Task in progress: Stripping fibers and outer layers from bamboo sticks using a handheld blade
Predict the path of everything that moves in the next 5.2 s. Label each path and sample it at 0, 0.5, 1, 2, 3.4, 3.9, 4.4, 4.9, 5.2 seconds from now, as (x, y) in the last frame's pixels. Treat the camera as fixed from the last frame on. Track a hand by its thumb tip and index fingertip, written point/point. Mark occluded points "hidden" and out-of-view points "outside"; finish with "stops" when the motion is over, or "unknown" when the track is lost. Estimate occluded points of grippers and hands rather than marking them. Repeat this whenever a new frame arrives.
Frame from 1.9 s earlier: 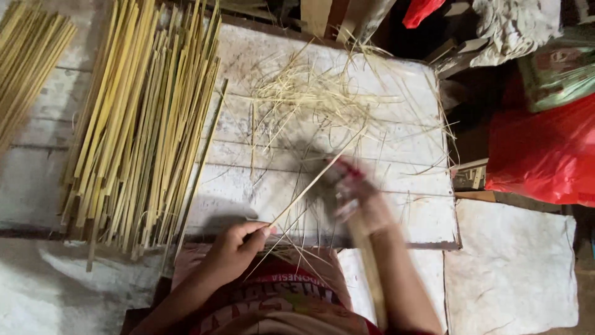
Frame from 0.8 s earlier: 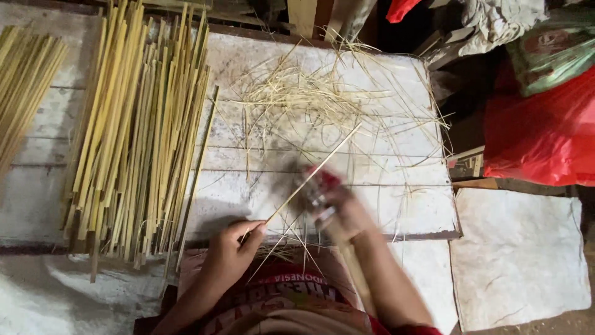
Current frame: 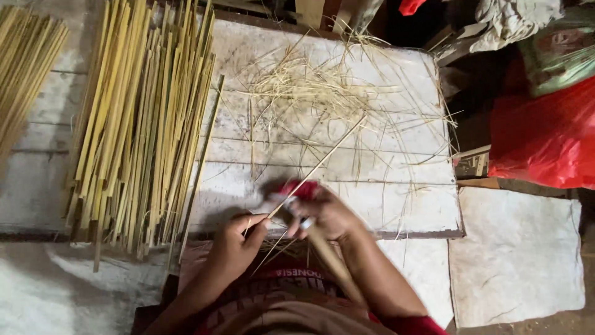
knife with long wooden handle: (321, 247) (313, 250) (352, 233) (383, 216) (334, 239) (321, 241) (318, 246) (334, 240) (327, 253)
thin pale bamboo stick: (314, 169) (316, 170) (308, 175) (312, 185) (303, 175) (302, 173) (262, 216) (254, 233) (261, 232)
left hand: (266, 225)/(269, 215) (265, 223)/(269, 215) (262, 223)/(265, 218) (256, 232)/(257, 224) (250, 219)/(247, 213) (252, 214)/(254, 212) (264, 217)/(266, 212) (271, 221)/(272, 229) (272, 222)/(269, 237)
right hand: (289, 209)/(271, 188) (280, 216)/(273, 214) (335, 152)/(316, 162) (362, 152)/(351, 143) (298, 189)/(288, 171) (288, 199)/(273, 180) (286, 205)/(276, 199) (305, 195)/(292, 185) (295, 207)/(282, 186)

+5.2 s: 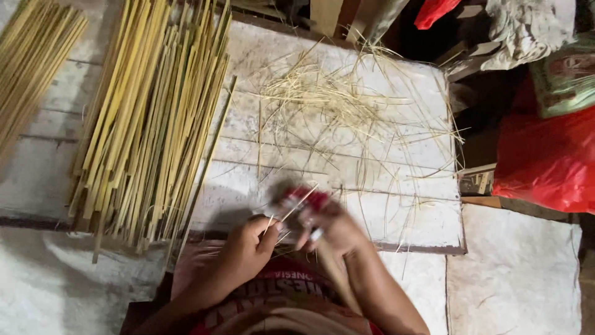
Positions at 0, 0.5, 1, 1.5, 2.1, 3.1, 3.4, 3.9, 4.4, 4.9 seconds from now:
knife with long wooden handle: (330, 261) (340, 249) (360, 242) (364, 245) (363, 246) (389, 242) (391, 242) (382, 240) (400, 244) (356, 242)
thin pale bamboo stick: (265, 234) (261, 239) (270, 247) (242, 131) (246, 168) (339, 183) (342, 184) (331, 183) (353, 189) (302, 203)
greenish bamboo stick: (208, 164) (208, 164) (208, 164) (208, 164) (208, 164) (208, 164) (208, 164) (209, 147) hidden hidden
pile of bamboo shavings: (318, 95) (318, 95) (318, 95) (318, 95) (318, 95) (307, 89) (368, 81) (359, 82) stops
left hand: (277, 225)/(273, 240) (277, 229)/(274, 238) (281, 236)/(287, 250) (237, 121)/(253, 107) (256, 168)/(268, 162) (307, 141)/(286, 116) (346, 113)/(342, 83) (256, 142)/(245, 115) (376, 209)/(379, 203) (284, 222)/(291, 209)
right hand: (301, 212)/(288, 190) (317, 201)/(303, 183) (348, 189)/(337, 172) (356, 193)/(351, 176) (363, 189)/(339, 177) (398, 187)/(386, 174) (401, 189)/(390, 175) (388, 184)/(377, 170) (416, 191)/(405, 171) (341, 181)/(330, 183)

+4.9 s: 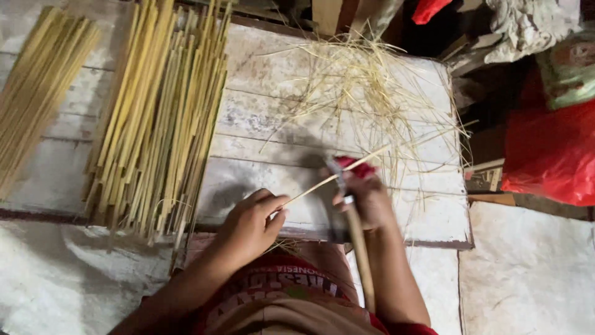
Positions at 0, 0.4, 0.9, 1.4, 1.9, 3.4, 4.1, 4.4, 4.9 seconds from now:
knife with long wooden handle: (356, 233) (367, 224) (360, 227) (372, 216) (387, 204) (367, 217) (370, 210) (342, 227) (327, 232)
thin pale bamboo stick: (302, 195) (282, 204) (283, 200) (284, 193) (289, 195) (275, 205) (287, 198) (273, 192) (273, 197)
left hand: (285, 214)/(292, 201) (270, 218)/(275, 212) (273, 209)/(277, 205) (278, 201)/(282, 199) (275, 207)/(279, 205) (270, 213)/(271, 211) (279, 207)/(280, 205) (267, 202)/(266, 202) (264, 204)/(259, 211)
right hand: (340, 173)/(330, 175) (348, 154)/(339, 146) (347, 163)/(338, 153) (361, 142)/(351, 131) (376, 127)/(372, 123) (350, 154)/(343, 145) (360, 147)/(353, 135) (318, 172)/(310, 169) (301, 193)/(291, 172)

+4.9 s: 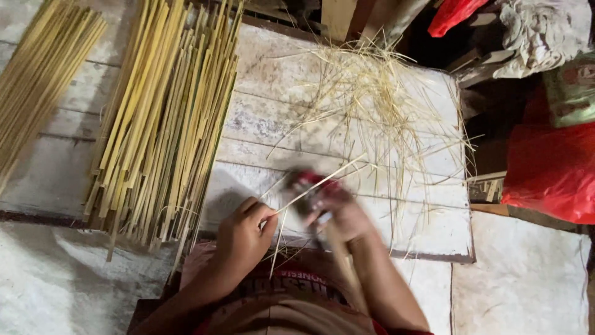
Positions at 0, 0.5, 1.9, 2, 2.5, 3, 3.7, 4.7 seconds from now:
knife with long wooden handle: (337, 247) (321, 256) (351, 238) (362, 236) (359, 236) (359, 237) (332, 251) (365, 240)
thin pale bamboo stick: (283, 208) (273, 218) (266, 215) (266, 216) (258, 220) (255, 218) (265, 211) (290, 149)
left hand: (273, 215)/(267, 222) (282, 217)/(283, 214) (275, 215)/(274, 214) (275, 217)/(273, 216) (270, 218)/(270, 218) (270, 211)/(270, 215) (274, 209)/(270, 218) (307, 155)/(306, 150)
right hand: (311, 205)/(301, 182) (296, 216)/(287, 205) (334, 187)/(327, 173) (346, 175)/(338, 157) (344, 174)/(336, 158) (342, 173)/(332, 162) (304, 201)/(299, 191) (388, 166)/(341, 158)

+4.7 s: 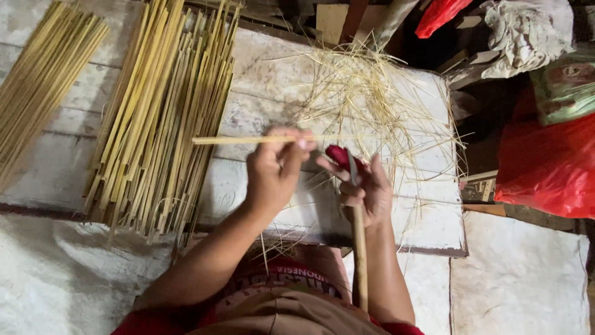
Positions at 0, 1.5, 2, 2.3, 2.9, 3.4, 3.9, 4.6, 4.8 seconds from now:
knife with long wooden handle: (359, 228) (357, 232) (314, 248) (379, 218) (338, 231) (370, 213) (324, 190) (275, 195) (312, 210)
thin pale bamboo stick: (284, 139) (305, 185) (319, 165) (317, 177) (309, 170) (295, 182) hidden hidden hidden
left hand: (300, 144)/(298, 139) (263, 216)/(265, 218) (269, 204)/(272, 207) (251, 221)/(256, 220) (254, 208)/(258, 207) (226, 223)/(229, 216) (102, 181)/(110, 179) (15, 145)/outside (172, 168)/(167, 167)
right hand: (379, 156)/(334, 150) (337, 172)/(331, 166) (285, 200)/(282, 198) (365, 152)/(358, 146) (311, 174)/(304, 165) (360, 152)/(351, 143) (297, 121)/(290, 113) (233, 139)/(221, 124) (291, 160)/(283, 148)

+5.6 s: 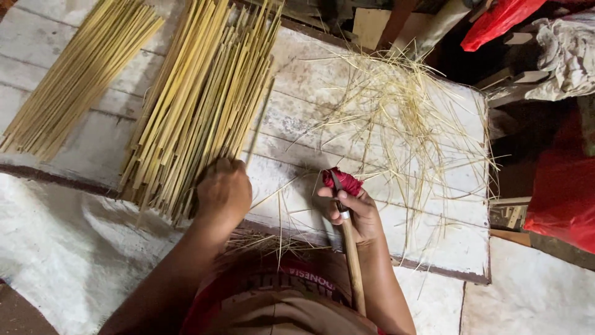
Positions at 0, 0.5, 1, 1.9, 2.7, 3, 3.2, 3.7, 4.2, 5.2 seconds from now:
knife with long wooden handle: (351, 244) (354, 243) (339, 258) (419, 230) (414, 225) (362, 243) (423, 218) (394, 230) (362, 242) (337, 249)
greenish bamboo stick: (249, 135) (305, 195) (352, 174) (350, 190) (346, 175) (343, 177) (346, 180) (337, 185) (335, 185) (344, 167)
left hand: (246, 180)/(238, 174) (275, 216)/(284, 205) (297, 212)/(298, 209) (288, 225)/(295, 219) (282, 216)/(291, 207) (287, 214)/(296, 211) (279, 218)/(290, 217) (279, 216)/(288, 214) (287, 217)/(299, 205) (287, 210)/(295, 205)
right hand: (340, 197)/(335, 183) (343, 178)/(331, 172) (314, 207)/(310, 203) (416, 162)/(410, 153) (406, 165)/(397, 176) (339, 186)/(330, 180) (429, 147)/(419, 137) (378, 163)/(370, 160) (339, 187)/(331, 178) (313, 203)/(301, 189)

